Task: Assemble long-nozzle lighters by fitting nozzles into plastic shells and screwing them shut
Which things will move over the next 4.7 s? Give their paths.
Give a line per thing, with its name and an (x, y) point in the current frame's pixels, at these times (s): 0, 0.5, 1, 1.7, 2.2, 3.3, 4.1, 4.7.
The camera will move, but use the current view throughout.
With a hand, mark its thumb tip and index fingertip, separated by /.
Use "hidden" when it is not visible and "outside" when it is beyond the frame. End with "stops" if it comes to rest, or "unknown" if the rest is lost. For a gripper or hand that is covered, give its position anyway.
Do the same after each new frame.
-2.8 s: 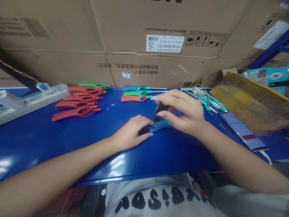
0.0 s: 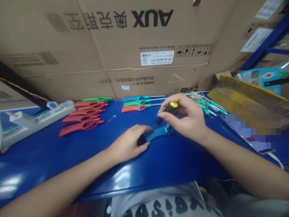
blue long-nozzle lighter: (163, 130) (156, 130) (141, 96) (143, 96) stops
black and yellow screwdriver: (166, 113) (188, 99) (182, 108) stops
left hand: (148, 143)/(153, 132) (142, 134)/(145, 130) (131, 99)/(133, 96) (131, 99)/(131, 96) (133, 98)/(132, 96) (136, 101)/(137, 99) (133, 104)/(133, 101) (141, 105)/(140, 102)
right hand: (158, 115)/(163, 108) (183, 100)/(182, 101) (182, 111)/(177, 109) (176, 112)/(173, 106) (185, 105)/(180, 105) (176, 111)/(173, 109) stops

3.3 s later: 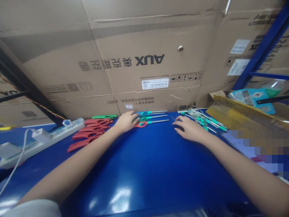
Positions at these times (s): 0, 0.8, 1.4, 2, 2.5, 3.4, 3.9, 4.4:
left hand: (139, 118)/(139, 116) (136, 122)/(136, 118) (142, 122)/(142, 119) (140, 119)/(138, 118) (131, 114)/(129, 112) (131, 114)/(130, 112) (133, 115)/(131, 112) (134, 115)/(133, 113)

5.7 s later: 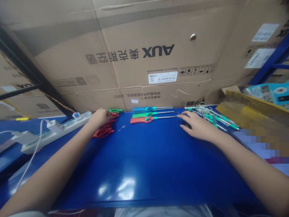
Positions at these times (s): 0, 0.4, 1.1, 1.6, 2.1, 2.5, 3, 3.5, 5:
red plastic shell half: (111, 116) (123, 113) (158, 137) (158, 136) (158, 134) (158, 134) (158, 134) (156, 134) (156, 134)
red plastic shell half: (111, 115) (123, 112) (159, 133) (171, 118) (163, 148) (162, 148) (160, 144) (158, 143) (158, 143)
left hand: (113, 116)/(109, 120) (125, 116)/(123, 118) (153, 143)/(154, 131) (150, 139)/(150, 130) (151, 138)/(151, 131) (153, 146)/(157, 138) (145, 142)/(153, 141) (144, 143)/(153, 138) (144, 142)/(151, 139)
right hand: (181, 125)/(177, 117) (176, 127)/(170, 120) (174, 139)/(171, 140) (178, 121)/(181, 120) (172, 140)/(179, 140) (170, 141)/(167, 137) (195, 116)/(196, 112) (212, 114)/(214, 112) (204, 113)/(205, 113)

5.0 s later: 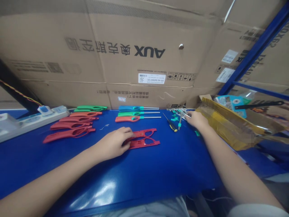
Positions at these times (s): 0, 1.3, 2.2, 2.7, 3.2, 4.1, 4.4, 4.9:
red plastic shell half: (143, 143) (143, 143) (143, 143) (143, 143) (137, 145) stops
metal nozzle with teal collar and wires: hidden hidden hidden (182, 110) (164, 124) (158, 145) (156, 145) (156, 147)
left hand: (129, 142)/(136, 139) (128, 142)/(135, 140) (128, 141)/(137, 138) (128, 141)/(137, 139) (122, 141)/(132, 140) (144, 149)/(146, 145) (142, 147)/(147, 145) (144, 152)/(145, 149)
right hand: (185, 116)/(186, 116) (184, 116)/(185, 116) (182, 113)/(181, 113) (178, 110)/(177, 111) (161, 127)/(160, 124) (148, 150)/(149, 144) (149, 149)/(147, 147) (152, 149)/(147, 149)

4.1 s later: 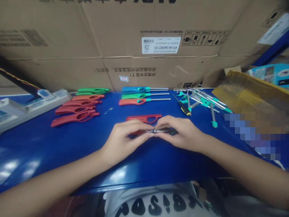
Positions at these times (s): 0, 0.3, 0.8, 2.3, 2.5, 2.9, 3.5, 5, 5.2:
left hand: (151, 135)/(154, 131) (149, 134)/(154, 131) (152, 139)/(153, 135) (143, 131)/(146, 123) (142, 127)/(144, 124) (137, 129)/(141, 126) (136, 129)/(141, 127) (155, 137)/(156, 138) (155, 138)/(156, 139)
right hand: (157, 136)/(157, 130) (157, 135)/(155, 133) (160, 136)/(155, 135) (163, 133)/(160, 133) (162, 134)/(159, 133) (163, 134)/(160, 134) (165, 135)/(165, 137) (162, 136)/(159, 136) (161, 136)/(158, 137)

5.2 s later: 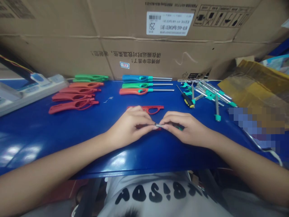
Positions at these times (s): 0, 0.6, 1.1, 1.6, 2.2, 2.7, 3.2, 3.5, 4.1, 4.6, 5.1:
metal nozzle with teal collar and wires: (173, 126) (173, 128) (172, 129) (171, 129) (170, 128) (171, 128) (169, 122) (169, 123) (169, 121) stops
left hand: (157, 128)/(158, 129) (157, 132)/(160, 129) (158, 131)/(160, 129) (159, 131)/(160, 129) (159, 131)/(160, 129) (158, 130)/(159, 128) (141, 120)/(148, 114) (137, 118)/(142, 118) (138, 124)/(143, 125) (139, 124)/(143, 128) (139, 124)/(141, 127)
right hand: (164, 127)/(160, 128) (164, 129)/(162, 128) (164, 130)/(163, 131) (165, 131)/(165, 132) (166, 129)/(168, 132) (167, 129)/(168, 133) (161, 125)/(160, 121) (156, 127)/(154, 127) (156, 128)/(158, 127) stops

